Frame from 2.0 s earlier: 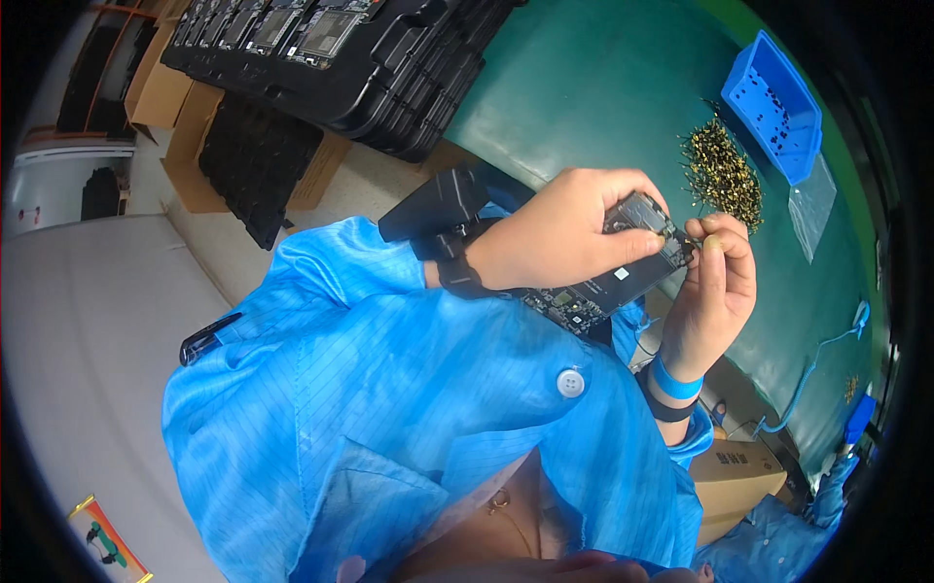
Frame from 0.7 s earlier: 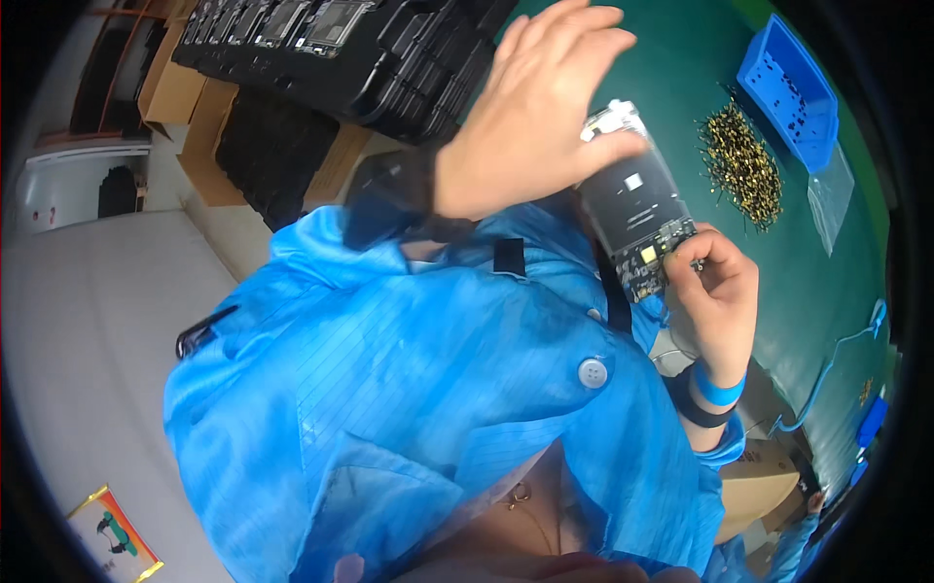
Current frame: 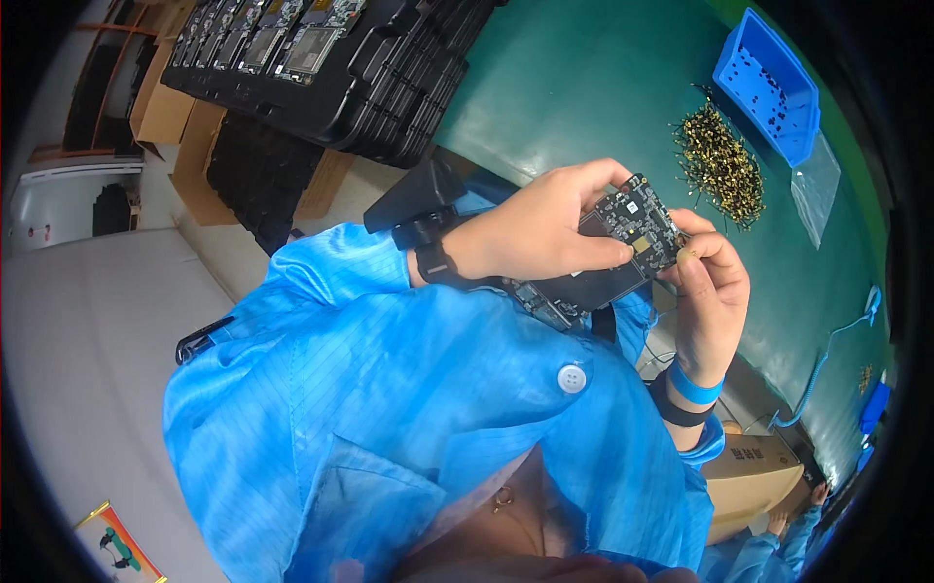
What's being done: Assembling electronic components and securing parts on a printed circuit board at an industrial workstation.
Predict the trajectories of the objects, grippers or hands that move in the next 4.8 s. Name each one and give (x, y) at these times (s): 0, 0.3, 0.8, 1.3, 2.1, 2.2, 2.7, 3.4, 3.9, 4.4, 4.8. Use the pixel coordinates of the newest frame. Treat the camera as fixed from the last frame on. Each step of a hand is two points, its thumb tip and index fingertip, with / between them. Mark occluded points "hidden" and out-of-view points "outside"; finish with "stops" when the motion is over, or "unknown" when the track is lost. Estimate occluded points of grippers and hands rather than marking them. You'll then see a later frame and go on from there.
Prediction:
black phone chassis with circuit boards: (595, 258) (599, 265) (605, 278) stops
tiny gold and black connector lead: (683, 251) (685, 253) (689, 218) (689, 215) (695, 213) (693, 208) (689, 205) (699, 210) (681, 215) stops
left hand: (626, 252)/(641, 213) (632, 233)/(647, 221) (643, 243)/(657, 221) (651, 247)/(654, 225) (647, 229)/(660, 203) (650, 232)/(665, 205) (654, 228)/(666, 213) (648, 238)/(656, 211) (642, 248)/(631, 236) stops
right hand: (683, 259)/(682, 259) (681, 262)/(680, 258) (682, 230)/(685, 230) (680, 225)/(683, 223) (687, 224)/(690, 224) (685, 221)/(690, 222) (682, 214)/(686, 210) (684, 217)/(687, 215) (670, 225)/(671, 222) stops

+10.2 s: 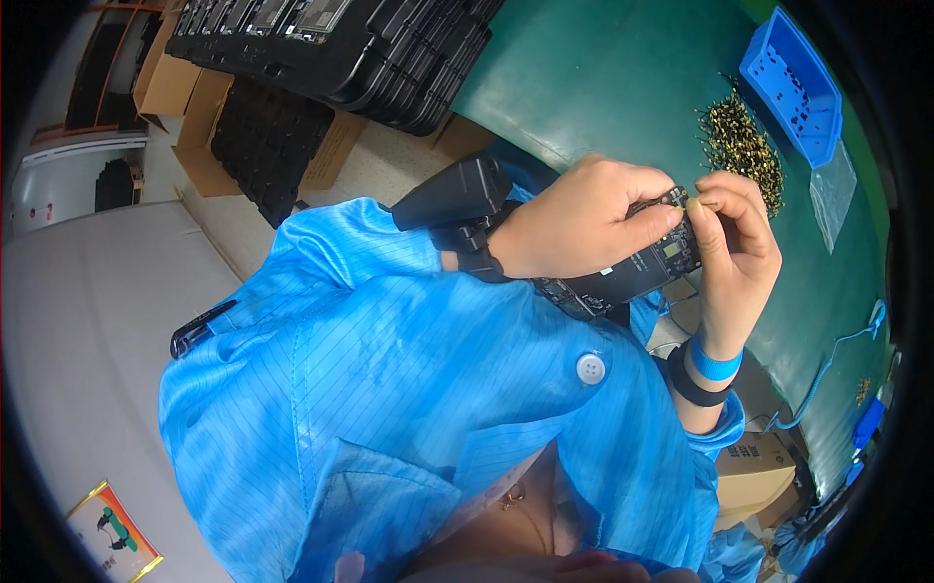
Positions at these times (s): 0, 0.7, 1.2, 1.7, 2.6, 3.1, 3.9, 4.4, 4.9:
tiny gold and black connector lead: (695, 207) (691, 211) (691, 212) (692, 216) (692, 224) (701, 226) (695, 227) stops

